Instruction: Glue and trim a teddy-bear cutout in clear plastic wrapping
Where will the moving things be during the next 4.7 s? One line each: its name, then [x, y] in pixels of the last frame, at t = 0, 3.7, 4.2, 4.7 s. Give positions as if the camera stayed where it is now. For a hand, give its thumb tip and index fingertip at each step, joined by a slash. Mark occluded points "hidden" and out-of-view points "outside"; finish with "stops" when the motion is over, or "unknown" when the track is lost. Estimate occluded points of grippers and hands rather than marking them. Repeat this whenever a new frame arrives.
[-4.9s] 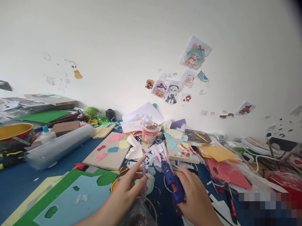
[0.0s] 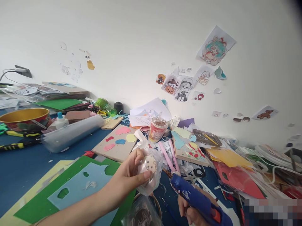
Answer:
blue hot glue gun: [198, 201] hidden hidden [194, 188]
teddy-bear cutout in clear plastic: [150, 168] [148, 172] [150, 172] [162, 193]
left hand: [152, 169]/[137, 166] [156, 176]/[141, 170] [154, 180]/[143, 172] [165, 205]/[160, 196]

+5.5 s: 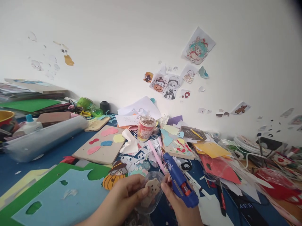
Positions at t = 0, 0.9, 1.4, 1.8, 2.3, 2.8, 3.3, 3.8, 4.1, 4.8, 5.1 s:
blue hot glue gun: [179, 180] [172, 190] [168, 194] [169, 190] [170, 186] [168, 186] [168, 193] [172, 189] [170, 189] [164, 193] [165, 188]
teddy-bear cutout in clear plastic: [151, 191] [152, 192] [153, 195] [154, 192] [152, 190] [151, 183] [147, 183] [147, 184] [147, 184] [146, 184] [145, 187]
left hand: [153, 189]/[148, 195] [156, 208]/[147, 209] [158, 205]/[153, 213] [158, 207]/[150, 208] [157, 204]/[152, 205] [155, 204]/[152, 201] [155, 190]/[160, 204] [156, 200]/[161, 203] [157, 200]/[157, 211] [160, 199]/[159, 201] [157, 196]/[151, 210]
right hand: [165, 180]/[165, 178] [157, 196]/[160, 193] [159, 201]/[158, 198] [159, 199]/[159, 192] [159, 196]/[158, 186] [157, 199]/[159, 182] [156, 200]/[161, 180] [156, 199]/[157, 185] [157, 197]/[156, 184] [155, 198]/[153, 188] [155, 197]/[153, 186]

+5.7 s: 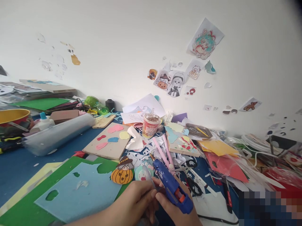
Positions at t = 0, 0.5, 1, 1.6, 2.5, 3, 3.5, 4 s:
blue hot glue gun: [171, 185] [174, 194] [189, 174] [182, 178] [177, 177] [171, 166] [187, 158] [192, 156]
teddy-bear cutout in clear plastic: [149, 181] [148, 176] [159, 179] [154, 192] [153, 199] [144, 173] [144, 177] [144, 173]
left hand: [163, 189]/[157, 206] [159, 181]/[162, 205] [160, 178]/[159, 189] [160, 178]/[155, 193] [159, 182]/[147, 195] [147, 158]/[144, 163] [145, 161]/[144, 163] [145, 162]/[145, 159]
right hand: [159, 193]/[160, 180] [162, 194]/[160, 181] [171, 176]/[173, 176] [169, 180]/[169, 182] [164, 184]/[165, 178] [167, 175]/[167, 166] [181, 171]/[178, 162] [188, 173]/[187, 156]

